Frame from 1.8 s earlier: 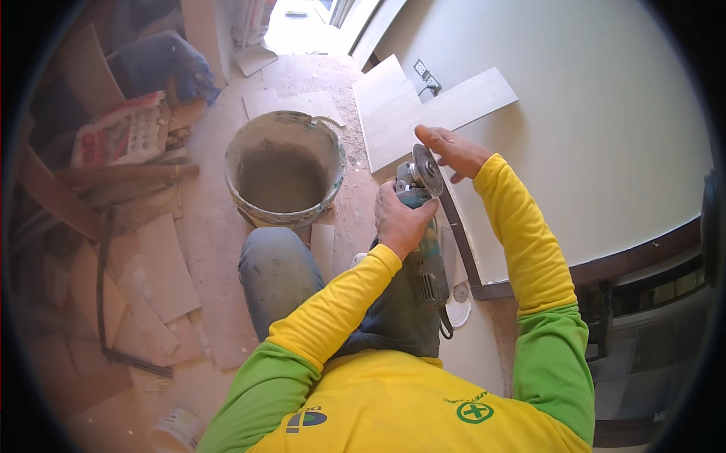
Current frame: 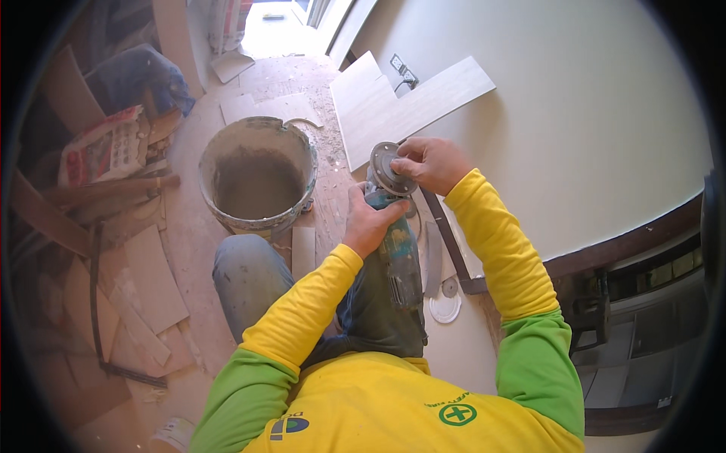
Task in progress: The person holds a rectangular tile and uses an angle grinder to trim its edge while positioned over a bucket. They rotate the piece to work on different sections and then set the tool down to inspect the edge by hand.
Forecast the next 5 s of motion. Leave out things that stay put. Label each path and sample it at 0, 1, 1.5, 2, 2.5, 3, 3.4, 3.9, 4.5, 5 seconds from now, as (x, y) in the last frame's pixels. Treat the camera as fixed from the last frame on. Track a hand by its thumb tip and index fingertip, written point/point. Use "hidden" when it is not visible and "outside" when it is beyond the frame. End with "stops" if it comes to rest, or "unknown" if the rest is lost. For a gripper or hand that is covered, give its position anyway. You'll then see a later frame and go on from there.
teal angle grinder: (395, 238) (393, 237) (388, 170) (355, 244) (356, 241) (346, 239) (351, 233) stops
silver metal grinding wheel: (389, 169) (429, 141) (396, 264) (378, 257) (378, 257) (378, 257) (378, 257) (378, 257) hidden hidden
dark gray abrasive disc: hidden (412, 207) (412, 207) (412, 207) (405, 204) (399, 205) (392, 204) (366, 193) (340, 195) (342, 200)
small metal lock nut: hidden (384, 168) (349, 122) (354, 212) (348, 211) (330, 212) (337, 207) (335, 205) hidden hidden
left hand: (403, 201)/(372, 184) (401, 199)/(373, 186) (368, 141)/(350, 133) (361, 221)/(341, 213) (359, 219)/(338, 216) (340, 220)/(323, 211) (343, 209)/(335, 202) (334, 199)/(335, 206) (329, 223)/(321, 221) (353, 237)/(336, 234)
right hand: (400, 163)/(401, 151) (443, 139)/(432, 147) (391, 243)/(388, 251) (398, 244)/(403, 251) (400, 208)/(416, 217) (401, 211)/(414, 219) (400, 212)/(402, 218) (374, 204)/(374, 206) (349, 203)/(351, 208) (348, 208)/(352, 214)

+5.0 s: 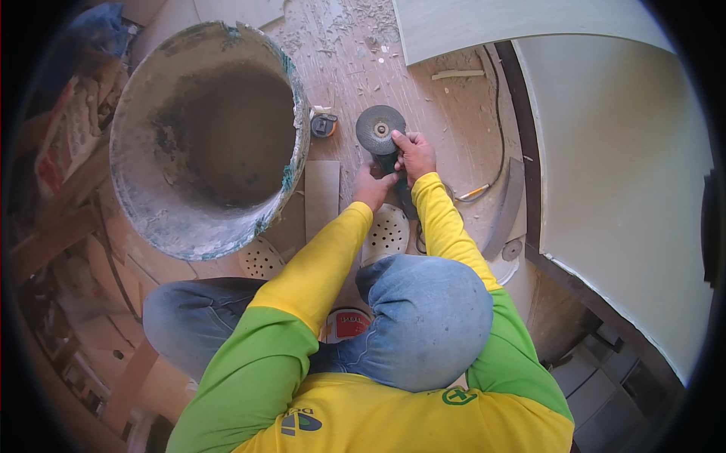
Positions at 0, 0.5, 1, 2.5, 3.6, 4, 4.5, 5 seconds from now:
teal angle grinder: (395, 177) (396, 173) (444, 170) (373, 392) (371, 337) (372, 341) (372, 346) (358, 391)
dark gray abrasive disc: (381, 129) (378, 129) (437, 94) (297, 442) (326, 389) (329, 389) (326, 403) (282, 448)
left hand: (398, 173)/(376, 159) (392, 181)/(388, 165) (444, 154)/(423, 133) (391, 363)/(359, 273) (393, 340)/(374, 234) (395, 343)/(378, 238) (396, 349)/(377, 243) (387, 365)/(364, 286)
right hand: (394, 129)/(400, 136) (391, 188)/(415, 169) (432, 193)/(451, 179) (376, 368)/(359, 364) (392, 315)/(389, 279) (400, 306)/(402, 283) (393, 326)/(400, 302) (351, 378)/(335, 352)

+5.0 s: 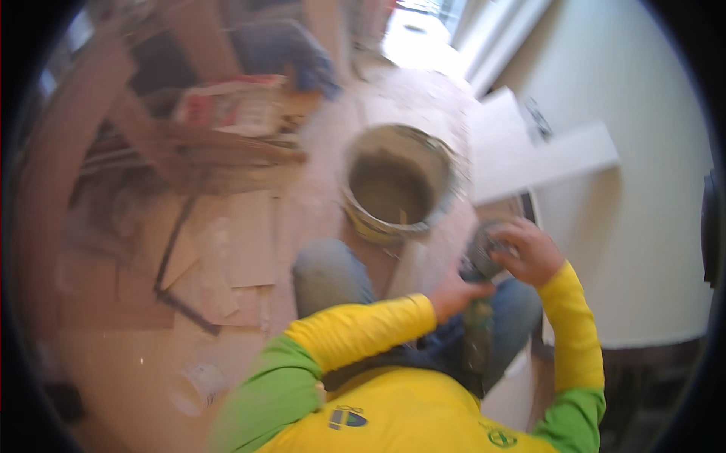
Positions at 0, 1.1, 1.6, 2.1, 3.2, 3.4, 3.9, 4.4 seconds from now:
teal angle grinder: (478, 304) (484, 322) (499, 313) (510, 303) stops
dark gray abrasive disc: (489, 246) (500, 260) (518, 255) (529, 244) (535, 243) (533, 242) (541, 240) (544, 245)
small metal lock nut: hidden (506, 264) (520, 257) (531, 245) hidden hidden (546, 241) (551, 245)
left hand: (494, 285)/(483, 255) (501, 300)/(491, 265) (518, 292)/(514, 262) (526, 279)/(517, 247) (535, 276)/(523, 243) (533, 276)/(518, 243) (533, 274)/(517, 241) (536, 277)/(523, 243)
right hand: (497, 252)/(497, 233) (510, 262)/(514, 250) (526, 249)/(538, 226) (529, 229)/(539, 214) (524, 257)/(532, 219) (526, 244)/(537, 210) (545, 233)/(554, 215) (550, 250)/(554, 233)

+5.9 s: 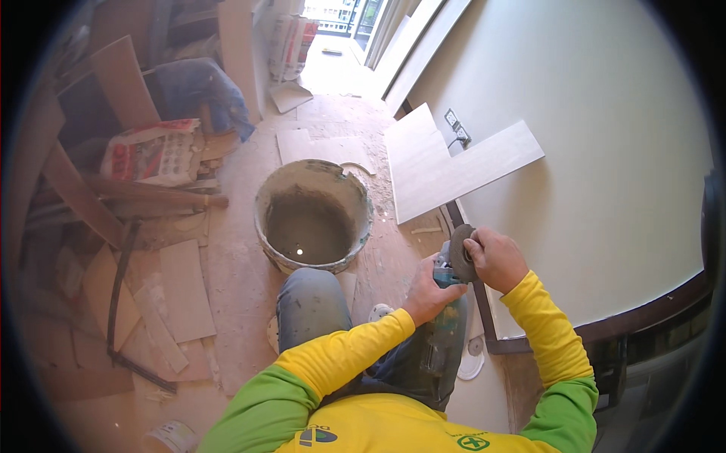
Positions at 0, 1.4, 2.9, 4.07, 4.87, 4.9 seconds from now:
teal angle grinder: (444, 315) (439, 316) (437, 284) (405, 237) (469, 257) (466, 257)
dark gray abrasive disc: (462, 253) (458, 257) (432, 217) (441, 199) (499, 229) (496, 229)
notched rectangular tile: (347, 290) (347, 290) (347, 290) (347, 290) (339, 305) (337, 306)
small metal lock nut: (467, 251) hidden (432, 217) hidden hidden hidden
left hand: (463, 285)/(442, 251) (461, 285)/(445, 253) (440, 248)/(426, 234) (409, 247)/(374, 202) (344, 320)/(333, 308) (344, 321)/(331, 308)
right hand: (465, 242)/(476, 238) (450, 272)/(447, 233) (449, 272)/(472, 231) (387, 247)/(404, 227) (484, 231)/(469, 232) (482, 231)/(467, 232)

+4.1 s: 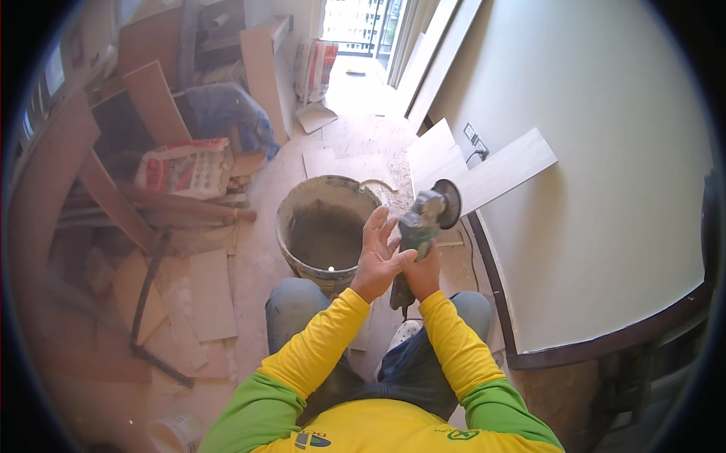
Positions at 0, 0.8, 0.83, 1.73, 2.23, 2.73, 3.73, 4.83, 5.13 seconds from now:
teal angle grinder: (414, 241) (476, 260) (474, 260) (468, 251) stops
dark gray abrasive disc: (448, 204) (507, 231) (504, 231) (496, 230) (497, 234) (491, 231) (485, 227) (470, 208) (474, 210)
notched rectangular tile: (362, 334) (358, 312) (357, 313) (389, 299) (369, 230) (359, 237) (366, 238) stops
strip of masking tape: hidden hidden hidden hidden hidden (376, 223) (385, 212) (421, 277) (415, 282)
left hand: (410, 247)/(379, 205) (362, 326)/(353, 315) (362, 327)/(351, 315) (389, 325)/(369, 299) (360, 253)/(367, 238) (336, 237)/(344, 240) (389, 198)/(387, 195) (417, 279)/(418, 275) (414, 297)/(408, 292)
right hand: (396, 250)/(414, 232) (491, 234)/(478, 236) (489, 234)/(475, 236) (476, 225)/(467, 227) (480, 229)/(471, 231) (474, 228)/(464, 231) (467, 229)/(457, 233) (470, 230)/(456, 229) (475, 232)/(463, 226)

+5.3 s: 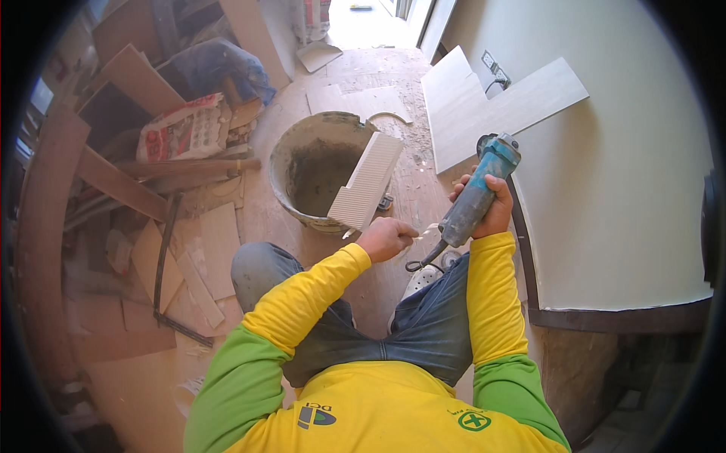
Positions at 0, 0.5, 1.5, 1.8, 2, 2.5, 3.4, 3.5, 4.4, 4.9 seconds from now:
teal angle grinder: (476, 195) (478, 195) (453, 197) (452, 198) (451, 198) (453, 191) (454, 196) (454, 194) (429, 195) (412, 205)
dark gray abrasive disc: (487, 146) (487, 145) (449, 141) (447, 141) (450, 141) (455, 141) (460, 142) (456, 139) (402, 149) (376, 166)
notched rectangular tile: (366, 181) (366, 181) (366, 181) (366, 181) (366, 181) (366, 181) (360, 161) (353, 160) (363, 177) (357, 185)
strip of masking tape: (422, 234) hidden hidden hidden hidden hidden (375, 257) stops
left hand: (417, 243)/(413, 234) (441, 236)/(444, 236) (438, 253)/(438, 217) (437, 254)/(439, 217) (436, 252)/(438, 216) (406, 245)/(414, 214) (330, 182)/(326, 181) (325, 186)/(319, 183) (342, 202)/(332, 191) (340, 209)/(333, 195)
right hand: (491, 175)/(476, 166) (492, 176)/(476, 165) (453, 180)/(445, 185) (452, 180)/(443, 185) (452, 180)/(444, 185) (450, 184)/(445, 188) (448, 184)/(444, 188) (447, 182)/(444, 186) (418, 202)/(432, 183) (403, 216)/(416, 191)

